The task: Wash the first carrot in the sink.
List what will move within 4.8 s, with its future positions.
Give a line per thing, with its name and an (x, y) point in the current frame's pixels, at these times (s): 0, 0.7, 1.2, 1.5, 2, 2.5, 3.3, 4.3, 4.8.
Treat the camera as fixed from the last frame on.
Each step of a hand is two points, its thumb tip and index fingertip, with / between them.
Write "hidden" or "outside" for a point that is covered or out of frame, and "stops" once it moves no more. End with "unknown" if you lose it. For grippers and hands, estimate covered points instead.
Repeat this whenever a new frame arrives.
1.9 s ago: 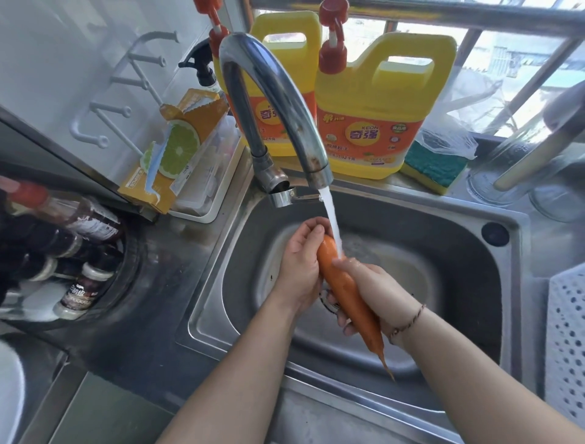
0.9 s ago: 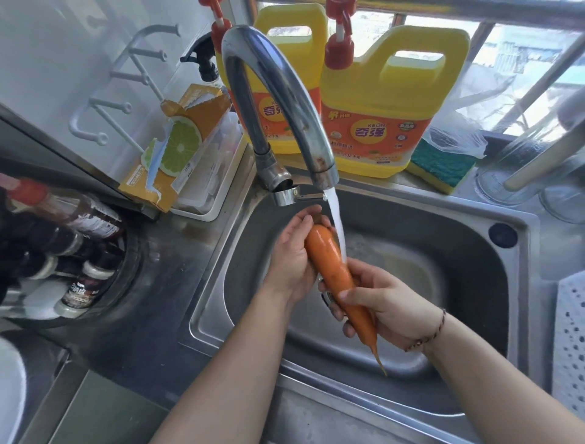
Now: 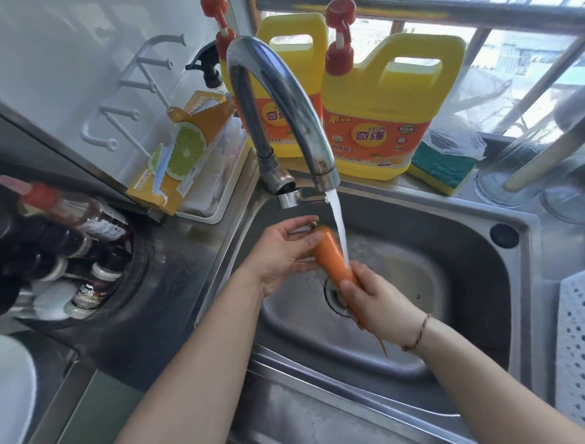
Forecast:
long orange carrot with thin root tip: (344, 276) (347, 256) (357, 285) (346, 291) (349, 274) (348, 270) (341, 259) (328, 264) (336, 258)
left hand: (322, 237)/(321, 221) (321, 231)/(322, 215) (333, 249)/(335, 228) (315, 240)/(318, 223) (328, 239)/(324, 237) (320, 230)/(324, 217) (324, 229)/(323, 228) (306, 228)/(308, 215) (317, 229)/(321, 214)
right hand: (339, 277)/(334, 272) (340, 252)/(348, 276) (346, 227)/(329, 286) (325, 251)/(323, 273) (336, 269)/(333, 262) (341, 242)/(340, 284) (341, 262)/(342, 274) (340, 275)/(325, 270) (340, 257)/(340, 281)

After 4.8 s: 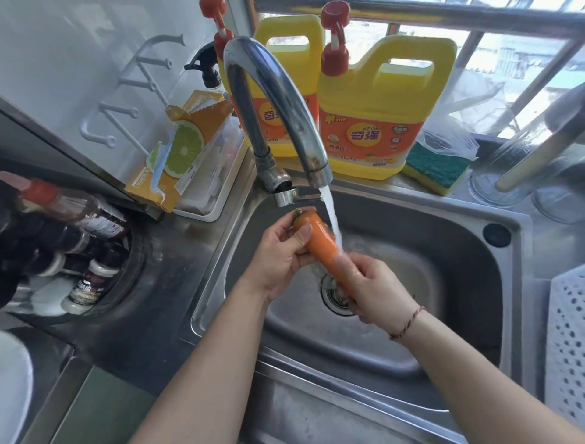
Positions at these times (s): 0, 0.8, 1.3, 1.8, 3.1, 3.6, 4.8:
long orange carrot with thin root tip: (331, 255) (330, 254) (330, 254) (329, 257) (316, 253) (315, 249) (300, 249)
left hand: (312, 227)/(316, 213) (314, 228)/(310, 215) (305, 227)/(303, 214) (302, 229)/(301, 222) (281, 222)/(283, 223) (280, 223)/(280, 223) (264, 229)/(260, 227)
right hand: (334, 254)/(334, 279) (339, 259)/(332, 263) (335, 246)/(330, 272) (347, 277)/(337, 282) (358, 276)/(343, 257) (358, 268)/(344, 254) (343, 262)/(334, 251)

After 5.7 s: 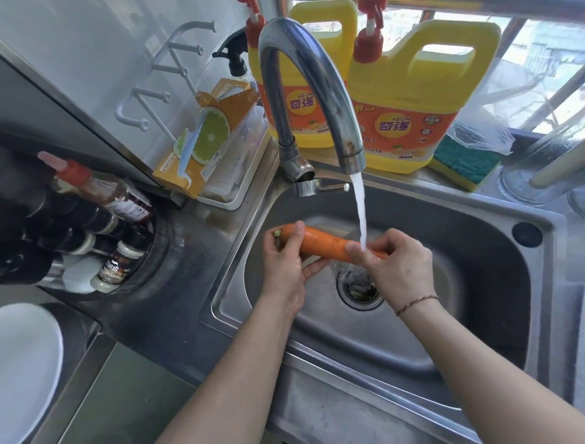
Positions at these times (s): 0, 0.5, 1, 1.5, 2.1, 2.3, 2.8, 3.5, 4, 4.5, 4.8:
long orange carrot with thin root tip: (331, 246) (335, 257) (340, 247) (343, 250) (348, 257) (353, 259) (357, 249) (363, 259) (361, 272) (362, 286) (365, 261)
left hand: (302, 224)/(297, 227) (315, 230)/(315, 224) (318, 217)/(320, 216) (324, 227)/(327, 224) (322, 223)/(334, 219) (325, 221)/(334, 219) (362, 231)/(330, 214) (346, 220)/(341, 227) (318, 218)/(351, 221) (324, 224)/(354, 247) (360, 248)/(373, 251)
right hand: (350, 239)/(374, 256) (346, 260)/(353, 269) (345, 246)/(345, 261) (342, 239)/(352, 265) (345, 267)/(346, 266) (358, 284)/(347, 256) (350, 256)/(363, 258) (369, 281)/(376, 259) (389, 301)/(376, 309) (373, 320)/(376, 311) (371, 294)/(374, 294)

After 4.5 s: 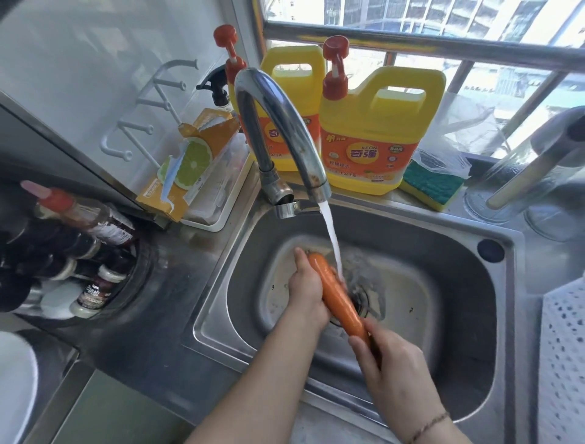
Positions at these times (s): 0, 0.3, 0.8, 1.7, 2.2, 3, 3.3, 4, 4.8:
long orange carrot with thin root tip: (340, 303) (342, 279) (352, 268) (340, 273) (346, 268) (348, 292) (373, 290) (364, 279) (347, 280)
left hand: (303, 244)/(332, 265) (337, 266)/(349, 269) (326, 282)/(330, 271) (317, 253)/(315, 241) (347, 262)/(333, 248) (301, 256)/(327, 266) (307, 258)/(325, 277) (356, 294)/(349, 262) (371, 291)/(348, 263)
right hand: (349, 336)/(353, 327) (347, 311)/(351, 311) (364, 243)/(366, 243) (367, 273)/(356, 291) (358, 283)/(360, 273) (379, 315)/(369, 291) (412, 313)/(401, 292) (379, 271)/(388, 265) (354, 244)/(356, 286)

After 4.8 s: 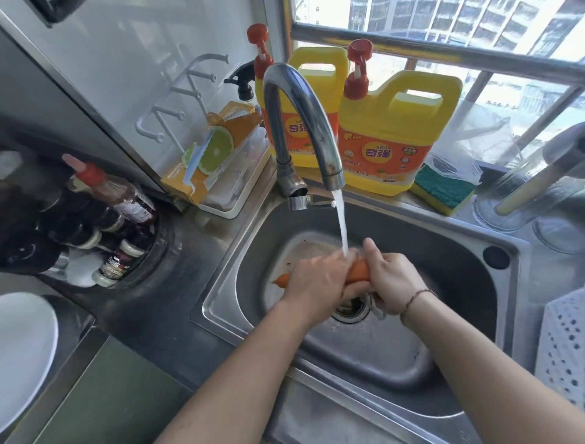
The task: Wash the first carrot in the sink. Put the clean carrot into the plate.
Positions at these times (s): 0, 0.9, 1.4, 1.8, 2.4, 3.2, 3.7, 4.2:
long orange carrot with thin root tip: (352, 272) (359, 286) (319, 336) (63, 324) (17, 328) (23, 371) stops
shorter orange carrot with dark blemishes: hidden hidden outside outside outside outside outside (241, 300)
left hand: (375, 284)/(355, 258) (346, 301)/(348, 280) (281, 306)/(277, 311) (12, 348)/(39, 348) outside outside outside (227, 325)/(231, 289)
right hand: (362, 239)/(360, 279) (386, 253)/(396, 245) (302, 311)/(294, 339) (52, 362)/(32, 338) (6, 355)/outside outside outside (224, 321)/(238, 295)

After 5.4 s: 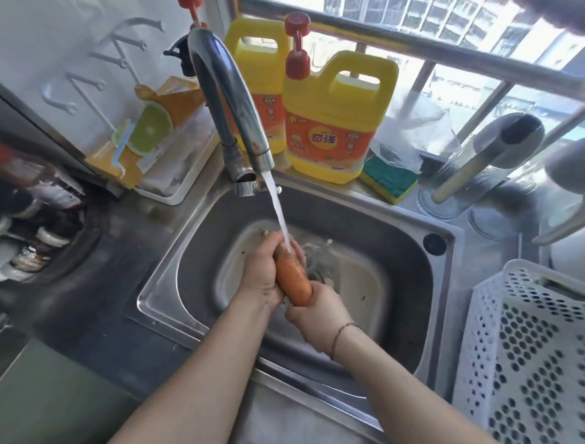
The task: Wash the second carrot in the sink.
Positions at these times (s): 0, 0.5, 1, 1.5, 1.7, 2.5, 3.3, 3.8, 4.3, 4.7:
shorter orange carrot with dark blemishes: (292, 277) (310, 259) (306, 266) (302, 270) (302, 275) (298, 277) (300, 271) stops
left hand: (286, 234)/(290, 243) (286, 243)/(301, 240) (293, 229)/(299, 238) (291, 245)/(293, 241) (292, 248)/(294, 249) (273, 235)/(282, 245) (297, 260)/(289, 241) (295, 248)/(287, 236) (287, 236)/(285, 235) (307, 254)/(289, 239)
right hand: (293, 310)/(295, 303) (313, 292)/(313, 287) (305, 300)/(307, 298) (301, 307)/(301, 299) (303, 314)/(304, 309) (301, 308)/(300, 299) (305, 300)/(304, 293) (298, 297)/(300, 291) (297, 301)/(298, 293) (303, 302)/(304, 294)

